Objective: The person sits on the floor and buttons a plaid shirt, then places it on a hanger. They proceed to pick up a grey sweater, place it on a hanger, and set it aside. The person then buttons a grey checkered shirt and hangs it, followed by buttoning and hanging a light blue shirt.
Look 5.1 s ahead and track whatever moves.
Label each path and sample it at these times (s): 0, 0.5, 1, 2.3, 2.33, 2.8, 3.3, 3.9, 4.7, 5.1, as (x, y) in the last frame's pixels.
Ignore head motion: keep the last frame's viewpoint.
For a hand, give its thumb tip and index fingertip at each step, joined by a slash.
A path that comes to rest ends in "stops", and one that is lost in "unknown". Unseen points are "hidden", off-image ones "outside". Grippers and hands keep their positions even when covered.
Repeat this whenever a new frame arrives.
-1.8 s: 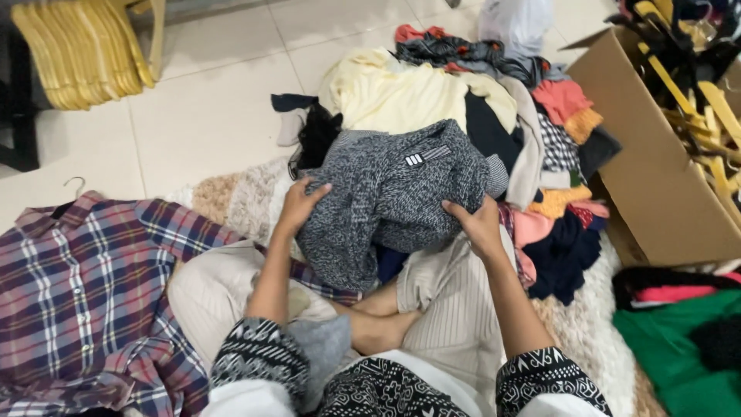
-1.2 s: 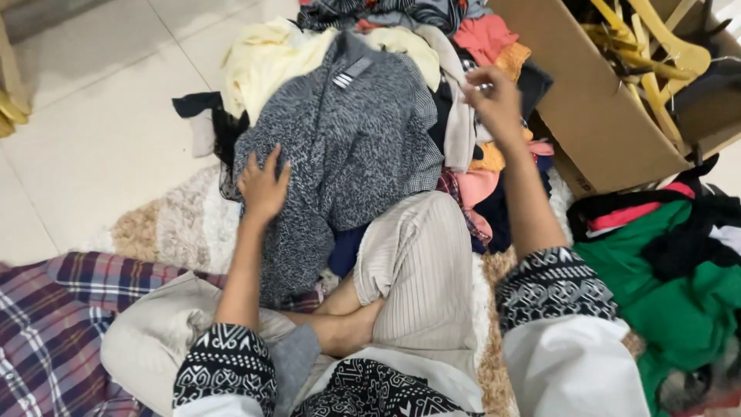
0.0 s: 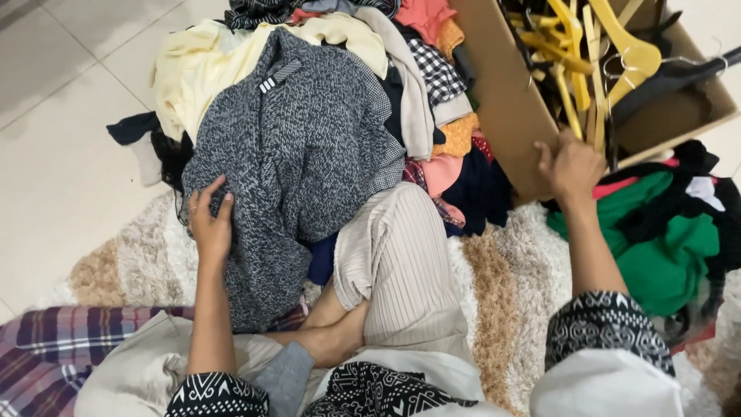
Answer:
grey knit sweater: (289, 156) (289, 156) (280, 168) (303, 246) (306, 245) (320, 244) (319, 252) (290, 171) (312, 185) (304, 187)
cardboard box of hangers: (585, 93) (609, 141) (553, 126) stops
left hand: (228, 195)/(222, 177) (225, 194)/(220, 178) (212, 211)/(175, 215) (231, 369)/(206, 357) (234, 364)/(213, 359) (238, 224)/(215, 206) (236, 255)/(220, 236) (143, 123)/(108, 121) (259, 290)/(242, 299) (271, 325)/(238, 316)
right hand: (537, 140)/(559, 153) (538, 232)/(560, 241) (480, 208)/(501, 177) (394, 222)/(427, 190) (395, 228)/(426, 195) (332, 147)/(336, 114) (357, 184)/(361, 152) (398, 38)/(389, 3) (396, 219)/(423, 202) (374, 239)/(386, 221)

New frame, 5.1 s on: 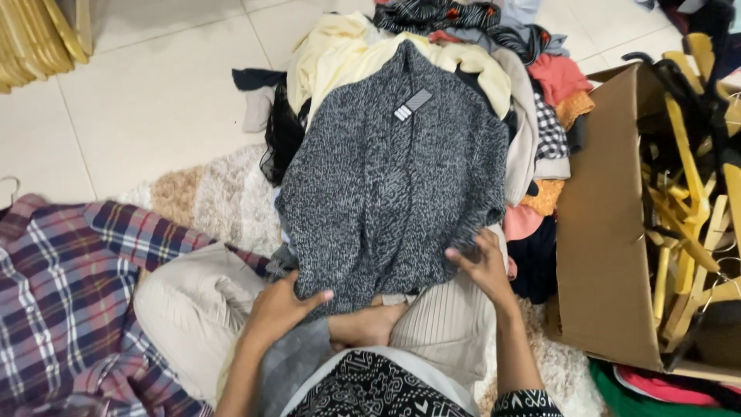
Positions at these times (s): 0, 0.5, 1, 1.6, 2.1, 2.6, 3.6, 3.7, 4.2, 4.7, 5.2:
grey knit sweater: (391, 185) (393, 195) (399, 201) (401, 246) (394, 228) (394, 228) (394, 207) (404, 212) stops
left hand: (335, 298)/(300, 278) (308, 302)/(303, 277) (304, 300)/(297, 301) (290, 360)/(252, 376) (349, 234)/(334, 214) (378, 154)/(356, 138) (393, 151)/(372, 133) (393, 162)/(373, 133) (444, 213)/(439, 187) (652, 258)/(665, 256) (658, 264)/(684, 255)
right hand: (444, 257)/(460, 245) (483, 247)/(480, 244) (471, 295)/(467, 273) (524, 327)/(519, 320) (445, 228)/(457, 204) (415, 127)/(426, 119) (423, 136)/(430, 123) (414, 150)/(425, 130) (462, 241)/(458, 236) (726, 294)/(732, 288) (706, 250)/(713, 268)

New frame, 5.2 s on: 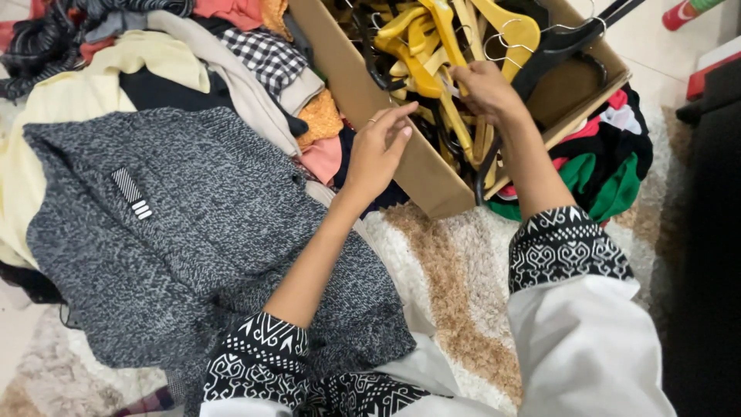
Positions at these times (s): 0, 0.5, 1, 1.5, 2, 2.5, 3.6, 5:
grey knit sweater: (208, 243) (208, 243) (208, 243) (208, 243) (208, 243) (204, 279) (192, 318) (200, 323)
yellow wooden hanger: (441, 16) (468, 21) (329, 79) (246, 206) (281, 135) (204, 143) (95, 231) (97, 251)
left hand: (407, 129)/(417, 103) (345, 114)/(345, 83) (122, 163)/(110, 139) (65, 302)/(73, 279) (114, 221)/(71, 222) (93, 264)/(47, 244) (61, 329)/(14, 337) (69, 347)/(37, 361)
right hand: (450, 69)/(463, 82) (495, 122)/(482, 117) (436, 223)/(410, 202) (276, 268)/(269, 257) (268, 182)/(273, 180) (191, 184)/(196, 173) (33, 230)/(64, 241) (137, 216)/(109, 178)

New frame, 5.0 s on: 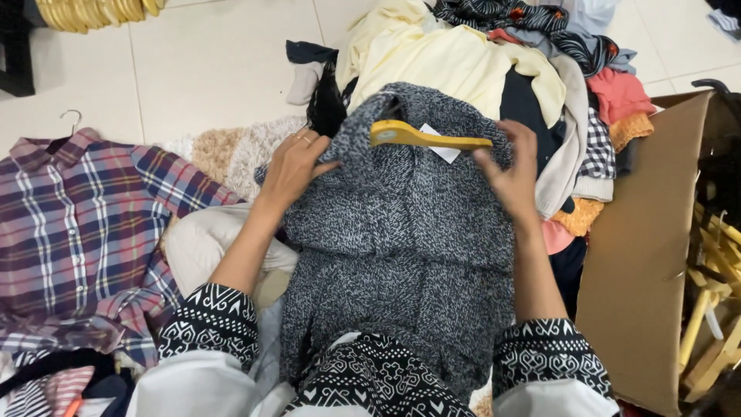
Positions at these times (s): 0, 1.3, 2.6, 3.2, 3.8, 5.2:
grey knit sweater: (399, 237) (385, 229) (395, 245) (393, 242) (405, 246) (397, 248)
yellow wooden hanger: (391, 133) (495, 91) (364, 139) (354, 154) (370, 138) (419, 95)
left hand: (337, 164)/(324, 153) (200, 133)/(197, 133) (330, 169)/(321, 130) (324, 174)/(312, 137) (320, 151)/(300, 126) (347, 153)/(328, 115)
right hand: (474, 153)/(498, 123) (480, 118)/(487, 125) (386, 139)/(385, 130) (409, 144)/(421, 150) (476, 168)/(465, 160) (430, 102)/(432, 95)

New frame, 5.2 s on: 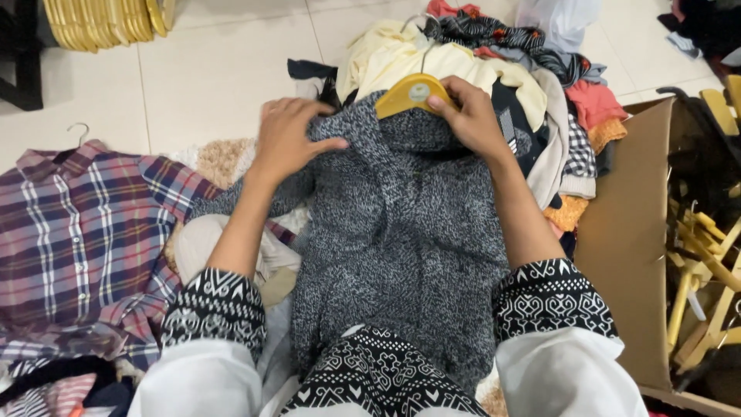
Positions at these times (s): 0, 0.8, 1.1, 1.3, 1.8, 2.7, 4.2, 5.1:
grey knit sweater: (399, 237) (396, 226) (393, 216) (373, 204) (296, 124) (240, 166) (115, 260) (107, 256)
yellow wooden hanger: (417, 94) (402, 78) (370, 52) (328, 35) outside outside (42, 128) (69, 140)
left hand: (352, 146)/(334, 113) (355, 130)/(338, 114) (321, 106)/(310, 81) (279, 95)/(254, 99) unknown
right hand: (427, 100)/(429, 93) (421, 124)/(432, 130) (480, 86)/(490, 60) (423, 87)/(437, 71) outside (282, 4)/(304, 9) (89, 137)/(118, 131) (167, 356)/(97, 364)

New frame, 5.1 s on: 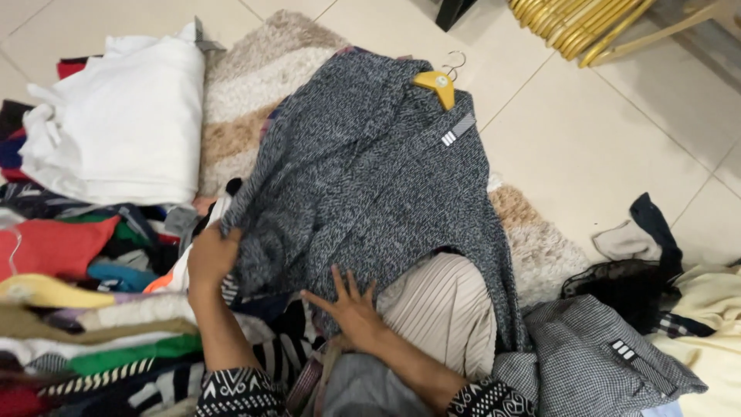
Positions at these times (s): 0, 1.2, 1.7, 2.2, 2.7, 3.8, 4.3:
grey knit sweater: (365, 191) (357, 195) (357, 194) (356, 191) (354, 203) stops
grey checkered shirt: (596, 359) (596, 359) (596, 359) (596, 359) outside outside outside
left hand: (237, 230)/(230, 232) (239, 236)/(232, 221) (216, 240)/(198, 232) (293, 258)/(291, 257) (480, 272)/(485, 271) (553, 367)/(560, 353) (509, 389)/(554, 332)
right hand: (342, 340)/(305, 289) (324, 322)/(301, 296) (293, 321)/(296, 293) (317, 316)/(311, 302) (524, 349)/(555, 327) outside outside

